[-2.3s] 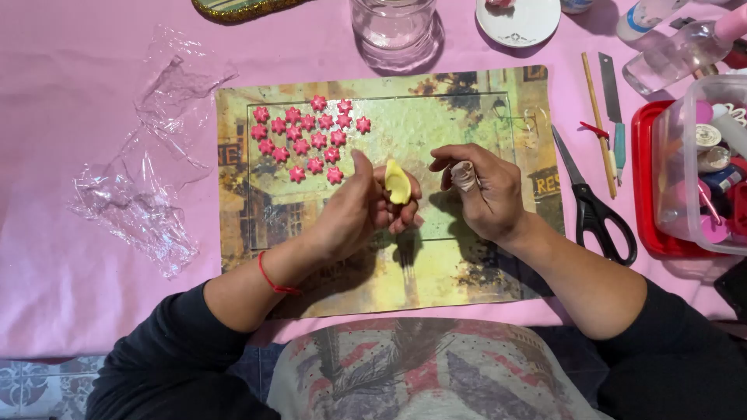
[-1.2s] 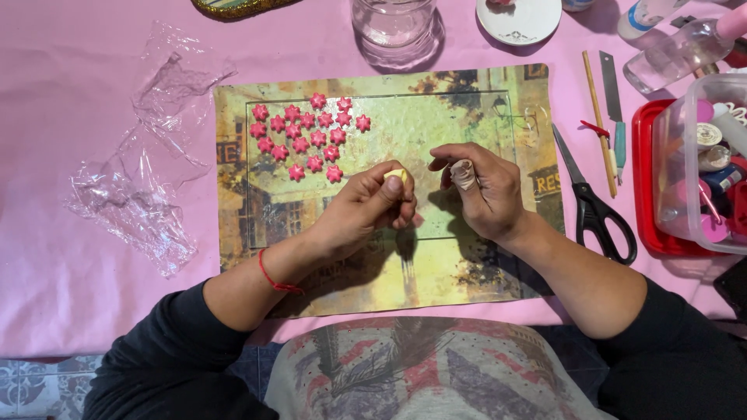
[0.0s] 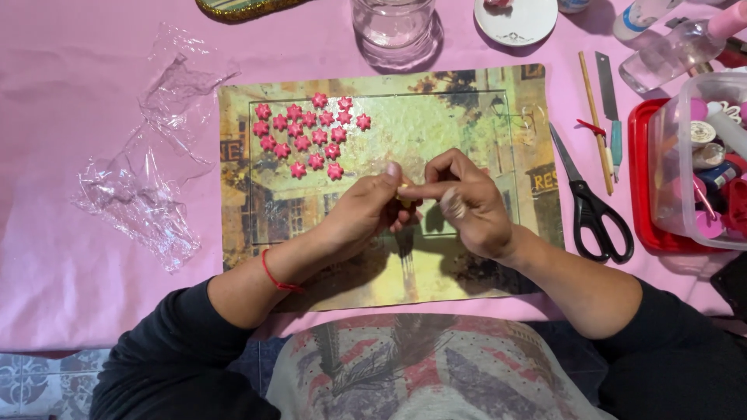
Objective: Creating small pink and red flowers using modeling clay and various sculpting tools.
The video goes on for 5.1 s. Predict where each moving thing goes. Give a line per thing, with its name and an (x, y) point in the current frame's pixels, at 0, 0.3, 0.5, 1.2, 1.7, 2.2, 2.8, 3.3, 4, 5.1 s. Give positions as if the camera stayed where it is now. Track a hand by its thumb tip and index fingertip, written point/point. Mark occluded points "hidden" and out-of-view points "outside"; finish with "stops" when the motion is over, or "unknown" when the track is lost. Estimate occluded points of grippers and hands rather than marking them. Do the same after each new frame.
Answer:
left hand: (390, 160)/(414, 201) (389, 165)/(399, 194) (396, 169)/(406, 200) (391, 160)/(403, 197) (391, 163)/(404, 202) (405, 181)/(412, 205) (397, 171)/(410, 196) (395, 168)/(412, 189) (403, 174)/(423, 189) (386, 157)/(394, 196)
right hand: (450, 194)/(411, 190) (492, 150)/(444, 162) (486, 153)/(440, 166) (486, 154)/(437, 166) (481, 159)/(436, 171) (481, 159)/(435, 170) (479, 162)/(433, 170) (477, 158)/(432, 170) (468, 162)/(432, 170) (470, 160)/(436, 167)

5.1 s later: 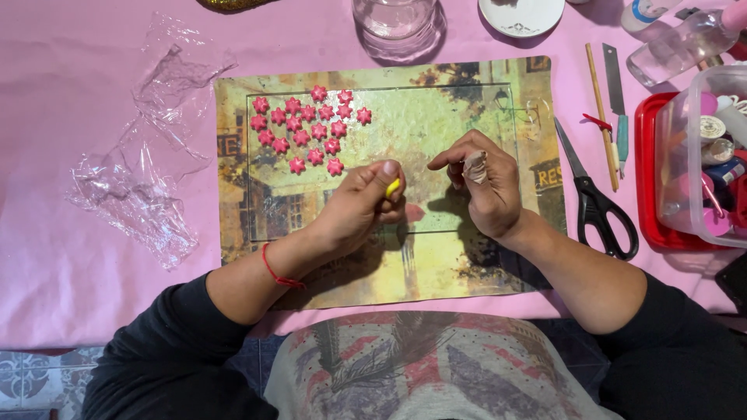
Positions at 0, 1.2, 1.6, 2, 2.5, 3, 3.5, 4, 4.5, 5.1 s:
yellow modeling clay lump: (393, 187) (406, 182) (395, 166) (412, 186) (404, 179) (402, 178) (416, 159) (441, 133) (421, 138) (430, 139)
left hand: (389, 154)/(396, 193) (403, 180)/(433, 173) (394, 162)/(407, 185) (402, 170)/(420, 199) (391, 165)/(406, 203) (411, 180)/(427, 160) (428, 154)/(440, 170) (443, 147)/(462, 135) (416, 118)/(422, 148) (443, 148)/(437, 140)
right hand: (474, 157)/(439, 164) (458, 161)/(433, 170) (468, 158)/(433, 167) (469, 160)/(434, 166) (426, 187)/(399, 168) (478, 185)/(433, 168) (442, 161)/(414, 122) (486, 80)/(422, 62) (468, 99)/(415, 79) (475, 110)/(383, 83)

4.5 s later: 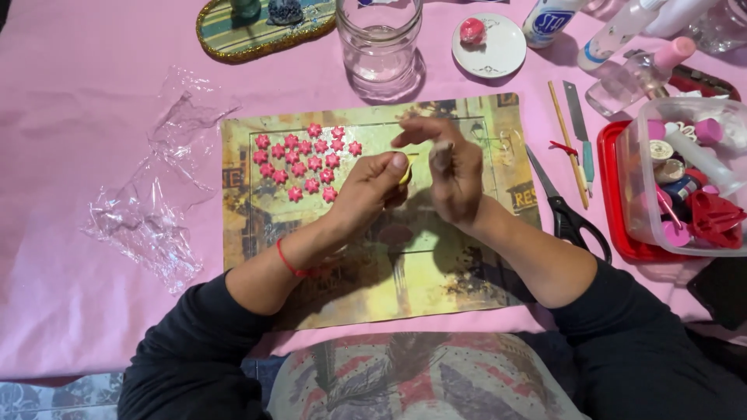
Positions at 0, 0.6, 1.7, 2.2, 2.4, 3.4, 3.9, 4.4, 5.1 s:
yellow modeling clay lump: (404, 173) (412, 175) (417, 189) (428, 187) (421, 191) (432, 184) (421, 189) (417, 195) (420, 187)
left hand: (398, 155)/(405, 183) (424, 183)/(418, 175) (391, 173)/(418, 207) (427, 187)/(421, 211) (400, 167)/(426, 212) (430, 191)/(428, 206) (407, 174)/(411, 217) (416, 196)/(405, 236) (410, 167)/(416, 209)
right hand: (442, 142)/(393, 121) (449, 151)/(364, 126) (458, 168)/(391, 104) (468, 152)/(367, 126) (454, 171)/(383, 119) (476, 146)/(377, 129) (456, 168)/(357, 147) (455, 182)/(347, 182) (460, 147)/(350, 155)

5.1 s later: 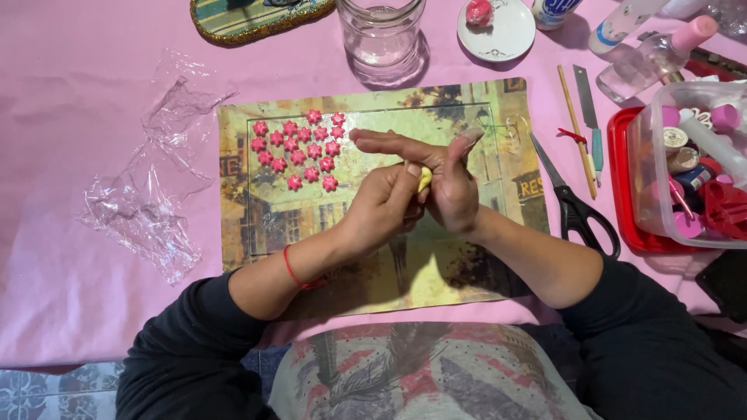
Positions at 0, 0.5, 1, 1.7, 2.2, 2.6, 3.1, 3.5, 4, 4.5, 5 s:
yellow modeling clay lump: (424, 178) (437, 171) hidden hidden (412, 158) (423, 169) (439, 183) (432, 183) (438, 181) (419, 184) (429, 176)
left hand: (413, 158)/(419, 201) (427, 186)/(443, 195) (359, 117)/(430, 133) (418, 200)/(419, 223) (425, 173)/(427, 178) (419, 167)/(410, 202) (433, 179)/(435, 202) (424, 180)/(432, 194) (433, 193)/(445, 182) (422, 179)/(425, 196) (440, 191)/(442, 174)
right hand: (465, 136)/(352, 145) (470, 144)/(399, 130) (374, 196)/(347, 164) (390, 170)/(380, 110) (470, 132)/(397, 84) (461, 161)/(371, 113) (494, 145)/(425, 72) (469, 192)/(401, 109) (476, 149)/(410, 97) (497, 168)/(373, 130) (477, 133)/(383, 109)

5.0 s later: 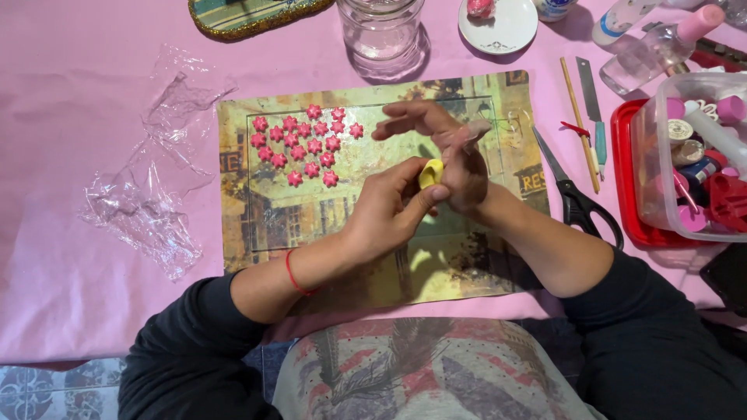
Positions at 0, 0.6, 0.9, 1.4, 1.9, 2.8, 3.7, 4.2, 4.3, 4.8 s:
left hand: (441, 189)/(444, 171) (415, 167)/(429, 180) (419, 158)/(426, 182) (429, 179)/(447, 173) (422, 187)/(436, 156) (440, 191)/(445, 160) (413, 152)/(433, 185) (432, 186)/(424, 195) (431, 176)/(423, 191) (433, 187)/(431, 182)
right hand: (480, 130)/(383, 106) (458, 164)/(374, 129) (479, 158)/(376, 92) (502, 132)/(406, 91) (472, 154)/(391, 105) (486, 101)/(394, 89) (464, 160)/(370, 128) (471, 177)/(359, 158) (466, 164)/(365, 147) (476, 158)/(360, 148)

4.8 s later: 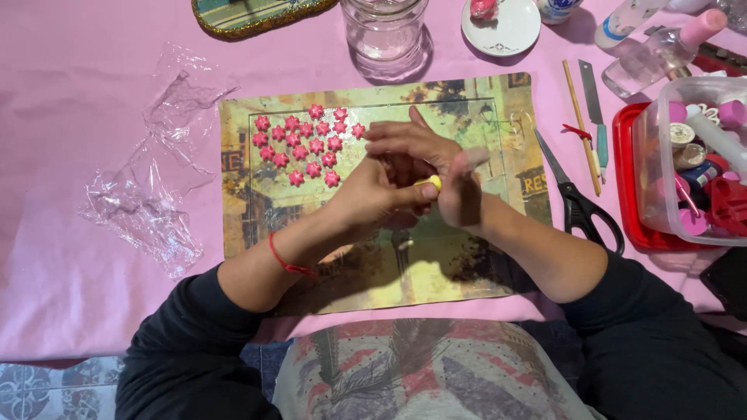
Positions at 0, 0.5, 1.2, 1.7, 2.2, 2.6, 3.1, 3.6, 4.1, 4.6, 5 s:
yellow modeling clay lump: (431, 183) (425, 173) (424, 190) (438, 178) (434, 169) (431, 176) (437, 158) (433, 205) (423, 170) (431, 175) (428, 183)
left hand: (435, 188)/(433, 183) (408, 160)/(437, 173) (430, 168)/(437, 182) (443, 195)/(422, 187) (440, 186)/(429, 185) (435, 196)/(411, 195) (420, 153)/(431, 194) (434, 185)/(423, 218) (442, 188)/(416, 196) (424, 170)/(420, 213) (419, 169)/(413, 212)
right hand: (478, 160)/(362, 149) (466, 165)/(372, 132) (449, 157)/(370, 115) (466, 119)/(369, 136) (456, 103)/(371, 130) (447, 114)/(355, 136) (475, 110)/(379, 152) (462, 190)/(357, 150) (495, 146)/(362, 114) (471, 136)/(372, 146) (468, 170)/(362, 142)

